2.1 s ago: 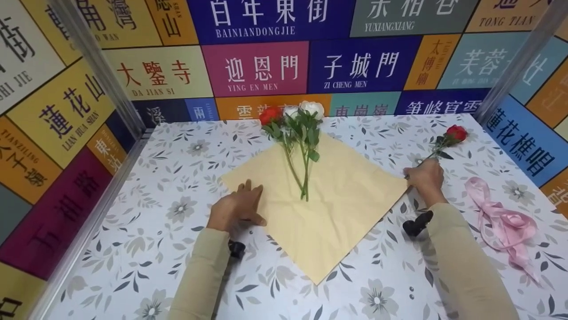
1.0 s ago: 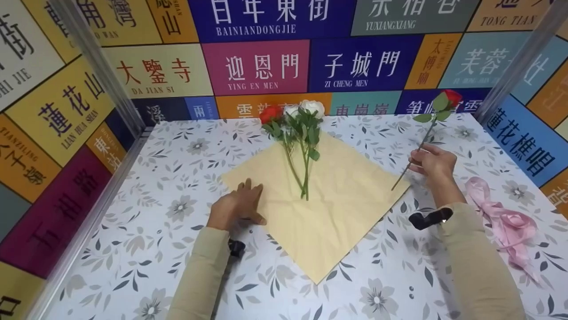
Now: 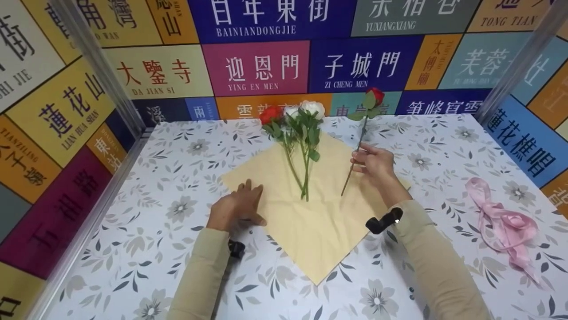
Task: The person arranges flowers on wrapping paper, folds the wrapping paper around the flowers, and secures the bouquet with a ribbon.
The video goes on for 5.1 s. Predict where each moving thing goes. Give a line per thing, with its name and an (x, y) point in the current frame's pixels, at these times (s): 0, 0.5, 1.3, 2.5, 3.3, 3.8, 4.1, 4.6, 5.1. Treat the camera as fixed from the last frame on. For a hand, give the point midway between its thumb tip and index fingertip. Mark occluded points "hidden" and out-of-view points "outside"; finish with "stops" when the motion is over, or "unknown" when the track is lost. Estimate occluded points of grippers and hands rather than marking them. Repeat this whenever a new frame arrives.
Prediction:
red rose with a thin stem: (364, 131) (340, 134) (328, 142) stops
yellow and green wrapping paper: (315, 200) (315, 200) (315, 200) (315, 200) (314, 203) (314, 195) (314, 181) (312, 176) (312, 176)
right hand: (362, 145) (340, 149) (328, 155) (327, 208) (340, 232) (342, 207) (350, 176) (315, 178) (310, 179)

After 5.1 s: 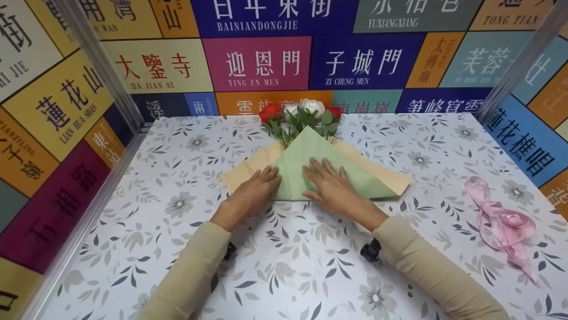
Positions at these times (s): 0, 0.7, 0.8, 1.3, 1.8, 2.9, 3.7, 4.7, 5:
left hand: (282, 180) (278, 183) (277, 182) (274, 184) (260, 193) (255, 193) (256, 194) (255, 193) (254, 189)

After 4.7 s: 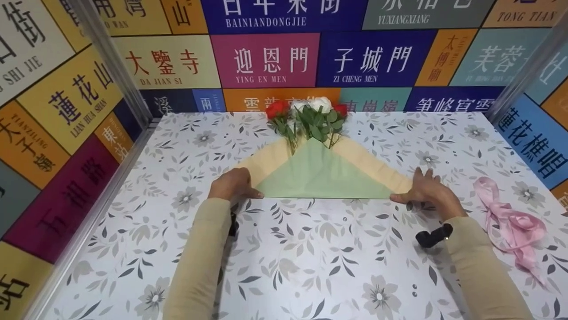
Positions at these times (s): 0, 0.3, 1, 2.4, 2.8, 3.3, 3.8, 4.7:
left hand: (261, 190) (260, 186) (246, 179) (290, 145) (314, 170) (307, 179) (309, 193) (300, 178)

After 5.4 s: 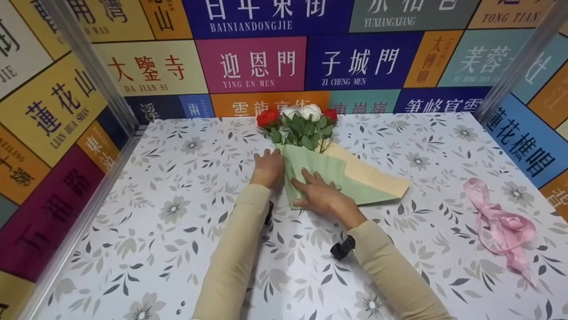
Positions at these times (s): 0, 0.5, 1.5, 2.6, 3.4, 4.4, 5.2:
yellow and green wrapping paper: (320, 174) (321, 174) (321, 174) (321, 174) (325, 174) (321, 171) (312, 166)
left hand: (285, 165) (284, 154) (288, 166) (318, 197) (344, 203) (340, 193) (324, 200)

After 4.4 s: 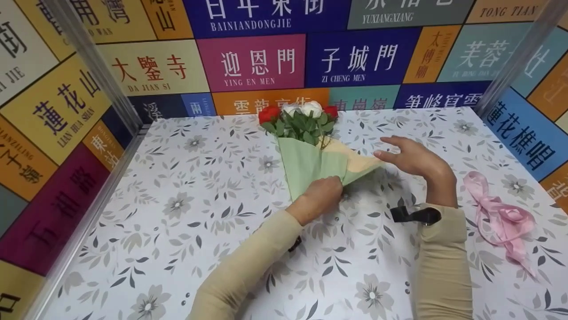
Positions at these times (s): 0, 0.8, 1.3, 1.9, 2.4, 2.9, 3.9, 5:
yellow and green wrapping paper: (321, 166) (312, 162) (302, 162) (291, 168) (291, 169) (290, 167) (291, 171) (292, 172)
left hand: (340, 188) (324, 195) (312, 184) (297, 187) (311, 186) (310, 190) (310, 198) (310, 197)
right hand: (381, 141) (342, 158) (318, 164) (310, 177) (310, 178) (317, 174) (324, 157) (331, 147)

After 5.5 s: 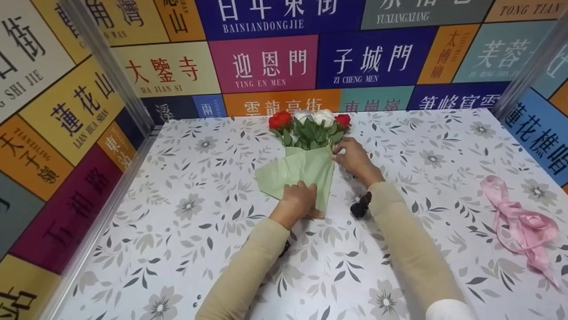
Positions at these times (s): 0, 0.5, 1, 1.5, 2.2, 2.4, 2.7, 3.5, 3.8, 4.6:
left hand: (321, 199) (321, 200) (321, 199) (321, 201) (322, 202) (322, 202) (322, 201) (315, 192) (305, 193) (299, 189)
right hand: (338, 152) (333, 159) (332, 151) (330, 156) (330, 162) (331, 165) (331, 165) (331, 164) (327, 167) (333, 158)

